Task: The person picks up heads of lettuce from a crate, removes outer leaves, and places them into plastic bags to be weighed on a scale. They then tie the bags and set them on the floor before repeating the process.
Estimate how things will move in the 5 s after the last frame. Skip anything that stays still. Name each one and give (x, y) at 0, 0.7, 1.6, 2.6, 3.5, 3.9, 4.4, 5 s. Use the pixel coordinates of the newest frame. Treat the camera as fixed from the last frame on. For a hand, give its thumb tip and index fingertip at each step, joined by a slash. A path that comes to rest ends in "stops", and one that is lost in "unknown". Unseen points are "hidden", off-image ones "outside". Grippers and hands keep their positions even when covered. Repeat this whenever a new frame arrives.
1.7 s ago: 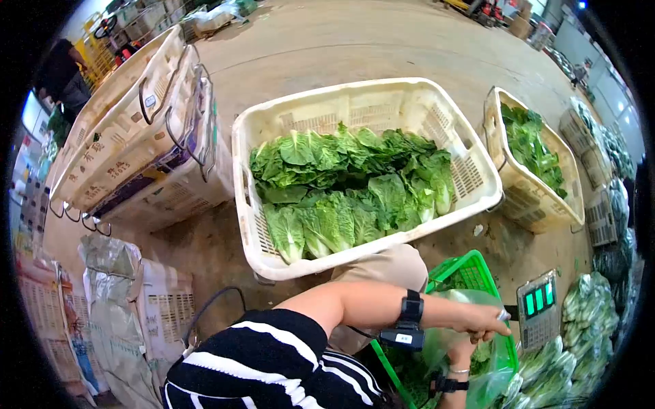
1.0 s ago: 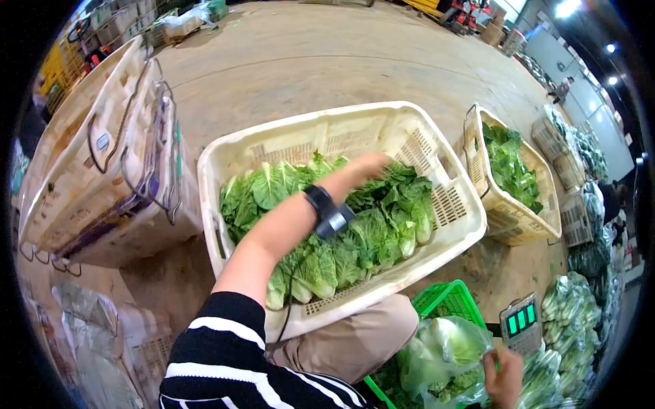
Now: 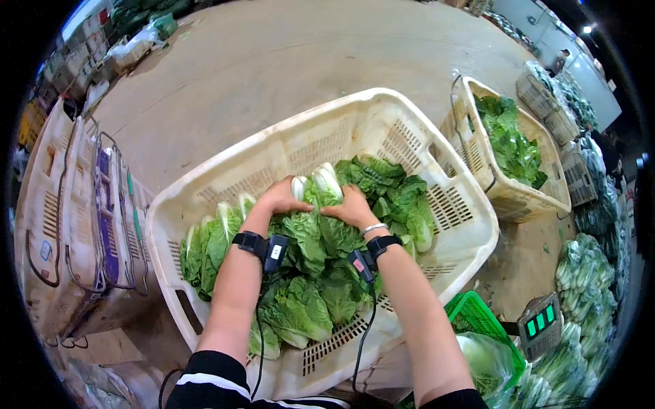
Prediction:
clear plastic bag of lettuce: (483, 366) (483, 366) (483, 366) (483, 366) (460, 380) (459, 362) (463, 365) (475, 389)
bunch of lettuce heads: (319, 220) (387, 331) outside outside outside (484, 406) outside outside
left hand: (310, 202)/(298, 173) (387, 291)/(416, 217) outside/(495, 372) outside outside/(507, 393) (483, 392)/(503, 379) (462, 405)/(497, 389) outside/(497, 393)
right hand: (327, 206)/(347, 185) (450, 277)/(418, 268) (486, 404)/(463, 393) outside outside (479, 399)/(479, 407) (500, 400)/(496, 402) outside

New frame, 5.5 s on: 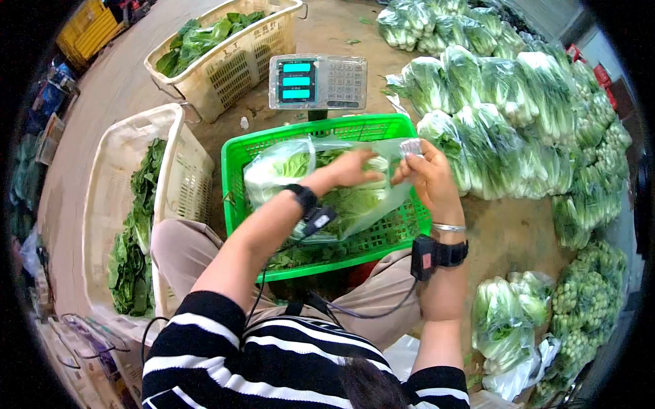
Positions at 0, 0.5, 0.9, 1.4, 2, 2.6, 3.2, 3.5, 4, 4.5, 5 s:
clear plastic bag of lettuce: (327, 186) (318, 200) (326, 201) (240, 215) (218, 189) stops
bunch of lettuce heads: (358, 194) (338, 189) hidden hidden hidden hidden hidden hidden hidden hidden hidden
bunch of lettuce heads: hidden hidden hidden hidden (110, 220) (128, 226) (119, 242) (118, 233) (148, 188) (131, 234) (253, 283)
left hand: (373, 188)/(373, 156) (236, 235)/(233, 228) (232, 187)/(233, 180) (136, 180)/(135, 182) (105, 211)/(116, 220) (103, 236)/(96, 235) (92, 209)/(99, 203) (116, 204)/(117, 211) (143, 201)/(139, 206) (109, 234)/(115, 175) (241, 275)/(251, 236)
right hand: (410, 147)/(404, 144) (350, 199)/(357, 189) (327, 205)/(339, 196) (231, 239)/(236, 231) (114, 228)/(97, 212) (109, 206)/(114, 189) (104, 224)/(103, 184) (111, 214)/(107, 174) (133, 162)/(154, 118) (138, 227)/(138, 144) (247, 270)/(265, 207)

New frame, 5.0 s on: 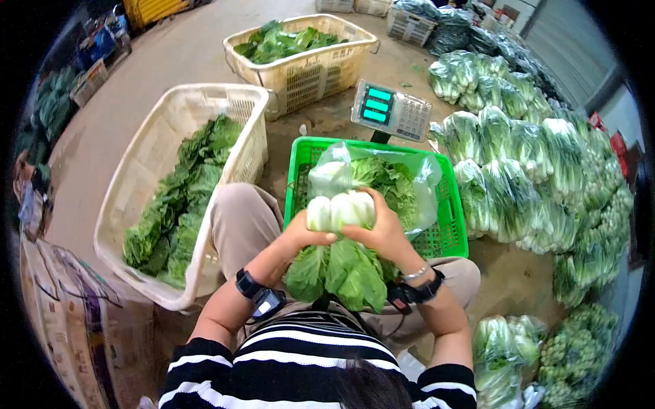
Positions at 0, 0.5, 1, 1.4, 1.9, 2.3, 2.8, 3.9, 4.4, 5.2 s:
clear plastic bag of lettuce: (379, 184) (379, 184) (349, 198) (361, 197) (370, 198) (365, 186) (368, 180) (370, 190) stops
bunch of lettuce heads: (340, 248) (415, 212) (350, 191) (351, 194) (351, 197) (351, 189) hidden hidden hidden hidden
bunch of lettuce heads: (148, 240) (148, 240) (148, 240) (148, 240) (148, 240) (148, 240) (148, 240) (150, 241) (142, 236) (187, 207)
left hand: (335, 238)/(341, 211) (396, 194)/(394, 174) (325, 185)/(338, 188) (342, 199)/(336, 206) (327, 196)/(312, 191) (333, 126)/(337, 134) (335, 120)/(335, 137) (130, 222)/(132, 237) (124, 217)/(123, 223) (134, 217)/(133, 227)
right hand: (345, 232)/(365, 186) (415, 185)/(417, 159) (338, 174)/(323, 165) (339, 193)/(324, 168) (344, 208)/(326, 169) (344, 208)/(327, 174) (340, 198)/(337, 185) (158, 219)/(159, 217) (167, 225)/(167, 215) (175, 191)/(175, 176)

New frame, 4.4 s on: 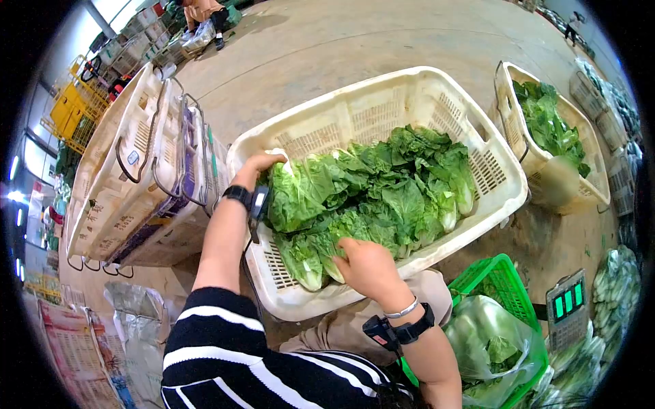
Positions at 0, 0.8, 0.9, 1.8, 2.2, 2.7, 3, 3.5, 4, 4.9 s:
bunch of lettuce heads: (292, 194) (372, 265) (372, 266) (386, 272) (385, 335) outside (408, 408) (422, 404) outside (331, 231)
left hand: (287, 157)/(280, 156) (297, 153)/(288, 158) (303, 160)/(292, 164) (324, 141)/(312, 136) (392, 293)/(420, 225) (462, 398)/(464, 386) (450, 400)/(444, 384) (526, 362)/(530, 361) (421, 407)/(449, 371) (332, 196)/(334, 191)
right hand: (335, 256)/(344, 241) (383, 260)/(393, 223) (378, 261)/(391, 223) (399, 268)/(418, 227) (403, 344)/(459, 273) outside/(469, 387) outside/(444, 381) outside/(452, 380) outside/(453, 383) (334, 223)/(356, 217)

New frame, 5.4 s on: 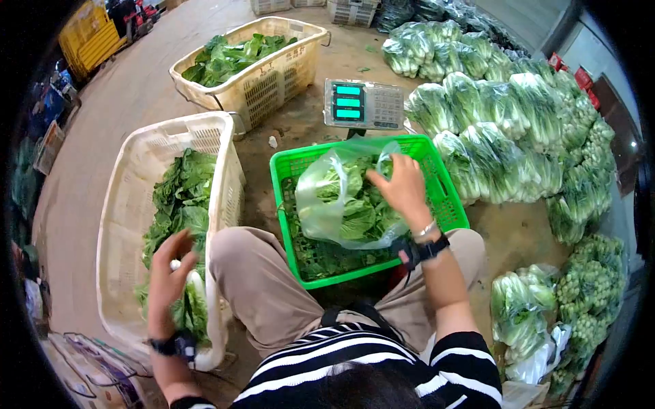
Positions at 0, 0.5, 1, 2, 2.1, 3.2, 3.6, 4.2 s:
clear plastic bag of lettuce: (350, 196) (369, 194) (350, 207) (393, 206) (381, 202) (357, 200) (357, 213) (364, 199)
left hand: (200, 260)/(186, 233) (353, 161)/(354, 159) (382, 181)/(392, 142) (383, 178)/(385, 179) (389, 188)/(391, 184) (377, 190)/(364, 194) (375, 188)/(373, 196) (383, 193)/(380, 182)
right hand: (373, 167)/(387, 160) (459, 154)/(456, 158) (412, 176)/(408, 173) (391, 191)/(390, 187) (386, 208)/(384, 204) (387, 165)/(385, 168) (390, 164)/(387, 167) (390, 184)/(389, 182)

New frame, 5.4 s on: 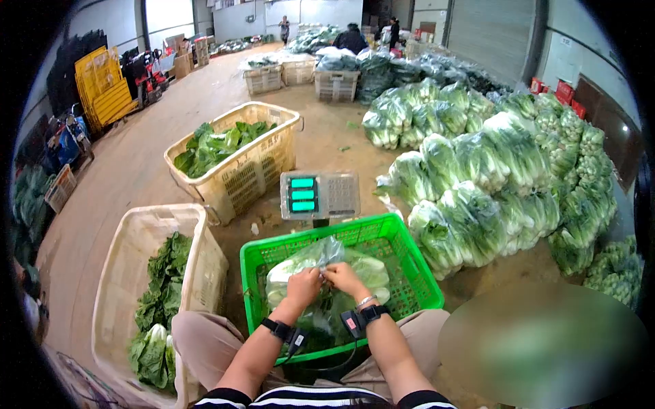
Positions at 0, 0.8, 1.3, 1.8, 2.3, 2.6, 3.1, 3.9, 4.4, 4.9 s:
clear plastic bag of lettuce: (327, 284) (354, 305) (490, 253) (547, 396) outside outside (522, 405) stops
empty translucent plastic bag: hidden outside outside outside outside outside outside outside outside (352, 340)
left hand: (320, 277)/(316, 276) (287, 271)/(285, 274) (246, 252)/(246, 239) (231, 237)/(232, 225) (244, 241)/(243, 233) (238, 251)/(237, 246) (202, 262)/(201, 266) (320, 339)/(326, 321) (425, 376)/(425, 374) (265, 279)/(272, 276)
right hand: (323, 272)/(323, 278) (322, 271)/(324, 271) (543, 275)/(541, 270) (581, 369)/(582, 368) outside outside (521, 408)/(524, 406) outside outside (430, 350)/(430, 339)

